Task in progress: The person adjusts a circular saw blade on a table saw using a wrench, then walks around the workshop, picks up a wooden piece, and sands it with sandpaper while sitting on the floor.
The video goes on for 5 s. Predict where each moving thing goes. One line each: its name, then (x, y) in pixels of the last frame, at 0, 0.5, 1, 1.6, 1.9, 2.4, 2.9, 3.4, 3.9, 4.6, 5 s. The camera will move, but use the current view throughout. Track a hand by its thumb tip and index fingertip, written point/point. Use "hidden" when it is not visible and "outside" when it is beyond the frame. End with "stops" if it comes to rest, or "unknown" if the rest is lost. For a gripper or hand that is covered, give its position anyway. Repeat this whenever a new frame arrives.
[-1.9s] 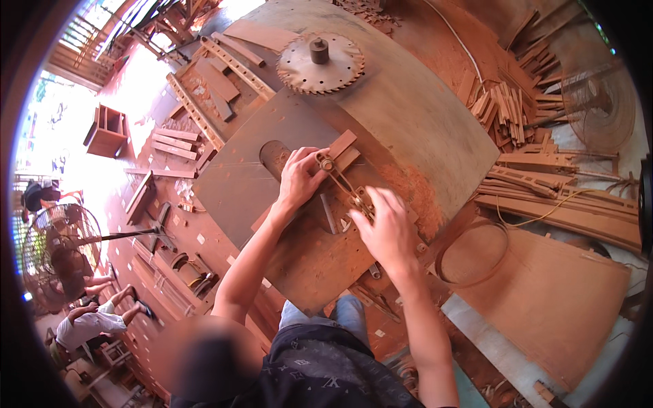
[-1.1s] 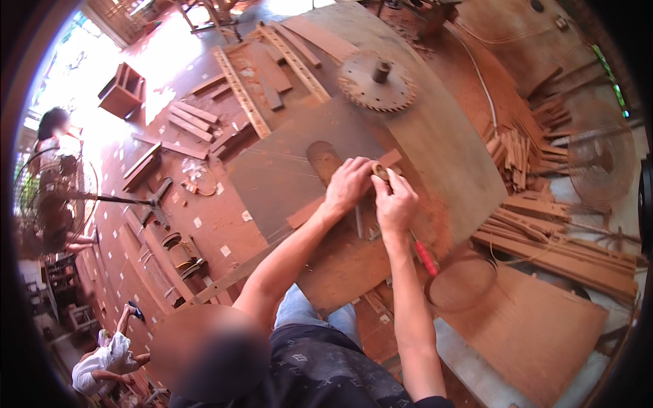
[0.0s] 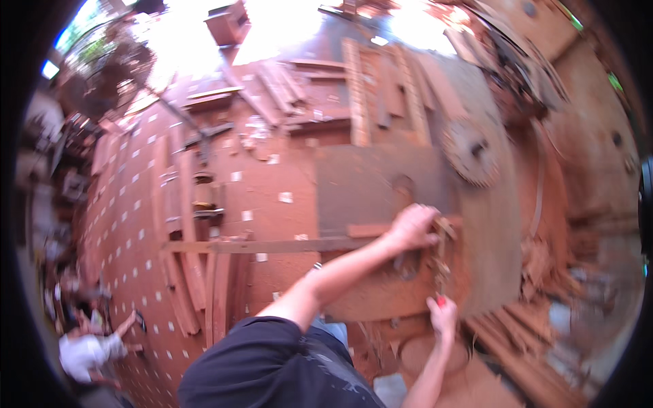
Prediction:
pedestal fan with wire cage and black pole: (117, 66) (117, 66) (117, 66) (117, 66) (117, 66) (117, 66) (117, 66) (117, 66) (119, 63) (114, 73) (105, 79)
metal toggle clamp with red handle: (442, 265) (438, 259) (447, 252) (439, 270) stops
left hand: (436, 236)/(436, 213) (417, 240)/(419, 215) (317, 314)/(310, 299) (235, 327)/(233, 316) (200, 323)/(198, 318) (199, 325)/(202, 327) (170, 301)/(172, 302) (110, 146)/(105, 136) (147, 28)/(146, 12) (127, 43)/(130, 35) (91, 83)/(91, 80)
right hand: (430, 299)/(434, 304) (431, 292)/(436, 296) (437, 286)/(449, 282) (350, 275)/(375, 260) (228, 268)/(238, 249) (190, 227)/(195, 205) (202, 224)/(214, 204) (230, 231)/(247, 217) (182, 265)/(196, 274) (153, 260)/(162, 269) (147, 254)/(152, 260)

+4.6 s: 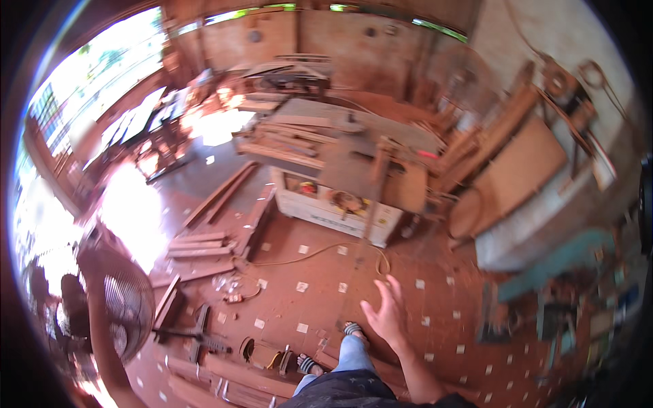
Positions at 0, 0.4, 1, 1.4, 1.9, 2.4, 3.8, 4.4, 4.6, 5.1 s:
pedestal fan with wire cage and black pole: (87, 306) (82, 318) (80, 326) (76, 325) (76, 318) (77, 321) (80, 319) (80, 295) stops
left hand: (98, 232)/(95, 223) (85, 300)/(82, 295) (84, 368)/(83, 371) unknown
right hand: (367, 304)/(381, 284) (359, 311)/(371, 290) (335, 305)/(351, 280) (340, 294)/(347, 271) (304, 289)/(310, 264) (265, 282)/(267, 258) (49, 208)/(52, 209) (66, 192)/(67, 191) (73, 190)/(74, 184) (190, 274)/(194, 265)

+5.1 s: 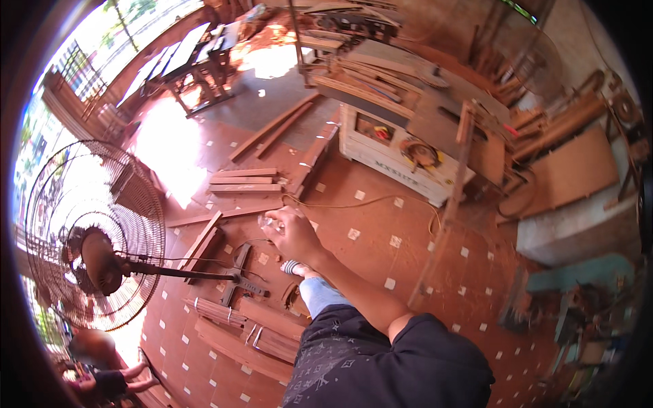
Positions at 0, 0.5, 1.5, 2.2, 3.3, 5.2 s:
left hand: (273, 377)/(277, 379) (271, 379)/(275, 381) (359, 329)/(357, 330) (447, 264)/(441, 267) (504, 217)/(502, 221) (521, 174)/(519, 181)
right hand: (265, 227)/(268, 215) (368, 268)/(372, 253) (518, 224)/(522, 217) (549, 292)/(550, 294) (571, 106)/(572, 105) unknown

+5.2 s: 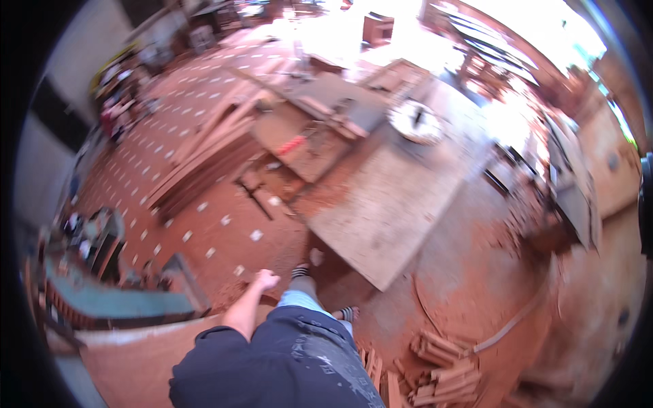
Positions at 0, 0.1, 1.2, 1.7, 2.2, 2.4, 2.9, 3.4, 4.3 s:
left hand: (277, 279)/(273, 277) (277, 281)/(273, 279) (181, 231)/(183, 233) (176, 170)/(177, 173) (179, 157)/(180, 160) (191, 137)/(193, 139) (206, 122)/(208, 124) (179, 143)/(178, 148) (214, 69)/(215, 72)

